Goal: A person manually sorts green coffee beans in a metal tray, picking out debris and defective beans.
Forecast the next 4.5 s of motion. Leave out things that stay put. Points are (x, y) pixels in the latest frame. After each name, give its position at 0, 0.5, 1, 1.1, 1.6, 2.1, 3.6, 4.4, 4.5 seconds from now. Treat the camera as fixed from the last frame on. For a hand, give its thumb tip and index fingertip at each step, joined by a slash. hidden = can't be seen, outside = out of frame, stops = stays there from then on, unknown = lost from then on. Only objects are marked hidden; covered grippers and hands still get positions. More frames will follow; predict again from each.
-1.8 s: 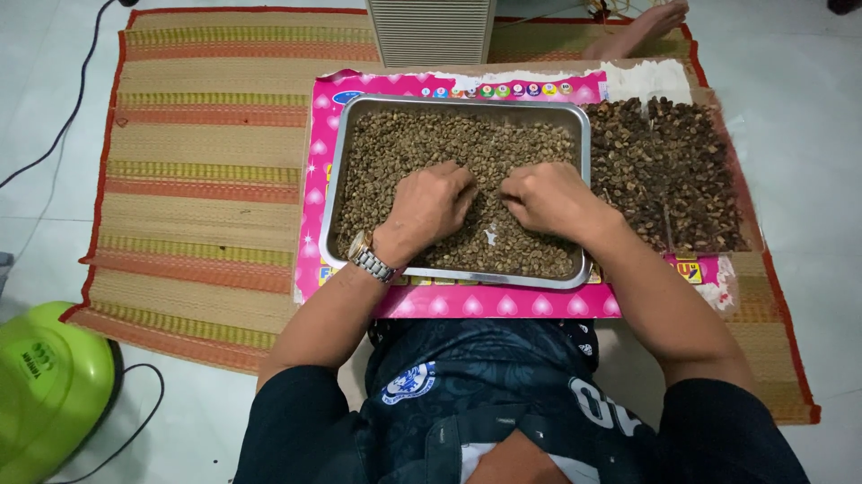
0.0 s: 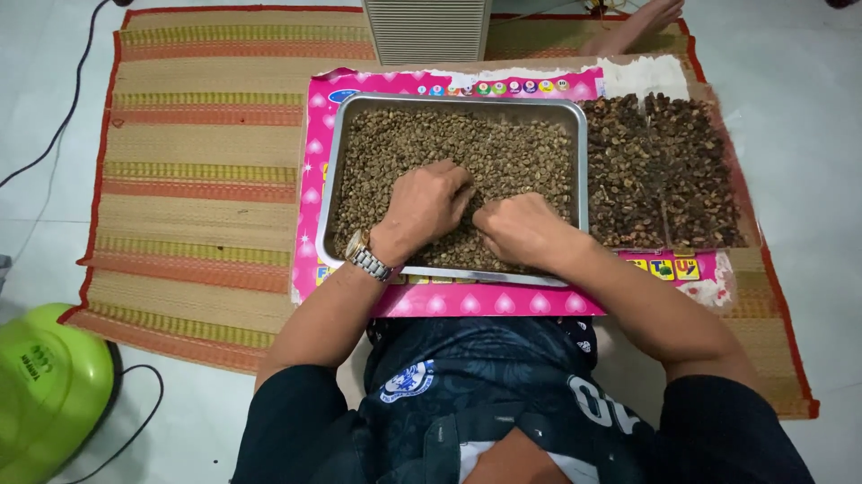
right hand: (483, 240)/(491, 229) (481, 241)/(489, 230) (478, 246)/(487, 237) (476, 251)/(485, 239) (482, 236)/(490, 230) (486, 222)/(489, 221) (492, 210)/(493, 204) (499, 202)/(497, 204) (502, 203)/(499, 206)

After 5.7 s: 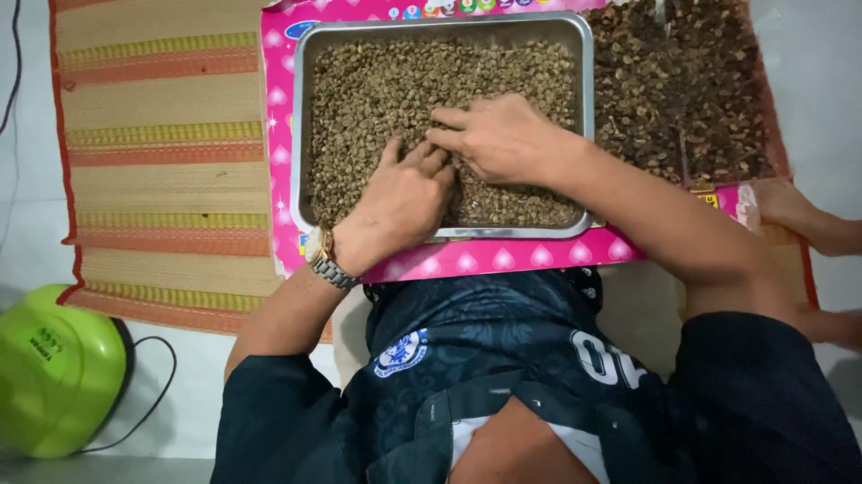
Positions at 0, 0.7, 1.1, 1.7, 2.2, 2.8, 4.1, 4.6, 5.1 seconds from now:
dark defective coffee bean: hidden hidden (382, 73) (620, 40) hidden hidden hidden hidden hidden
left hand: (449, 191)/(442, 176) (373, 96)/(380, 93) (384, 80)/(388, 71) (605, 47)/(617, 55) (427, 47)/(443, 46) (377, 131)/(385, 122) (404, 78)/(415, 82) (411, 84)/(404, 82) (401, 80)/(402, 86)
right hand: (470, 148)/(437, 127) (476, 112)/(461, 108) (457, 117)/(445, 115) (460, 148)/(454, 142) (504, 102)/(493, 102) (441, 129)/(432, 115) (497, 125)/(487, 123) (485, 108)/(481, 104) (457, 96)/(457, 96)

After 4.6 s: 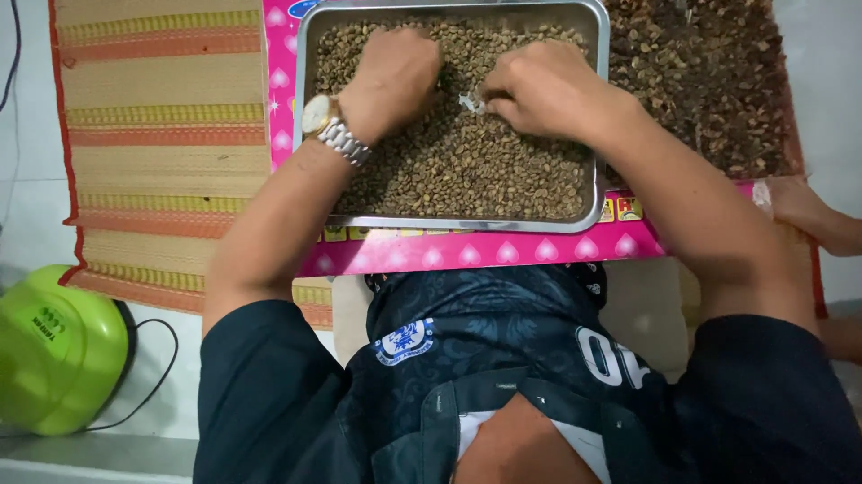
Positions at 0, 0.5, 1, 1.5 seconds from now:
dark defective coffee bean: hidden hidden (457, 82) (631, 57)
left hand: (420, 75)/(412, 73) (410, 72)/(411, 77) (429, 91)/(419, 87) (442, 98)/(430, 106)
right hand: (495, 102)/(491, 98) (466, 89)/(467, 89) (475, 91)/(484, 93) (636, 73)/(643, 51)

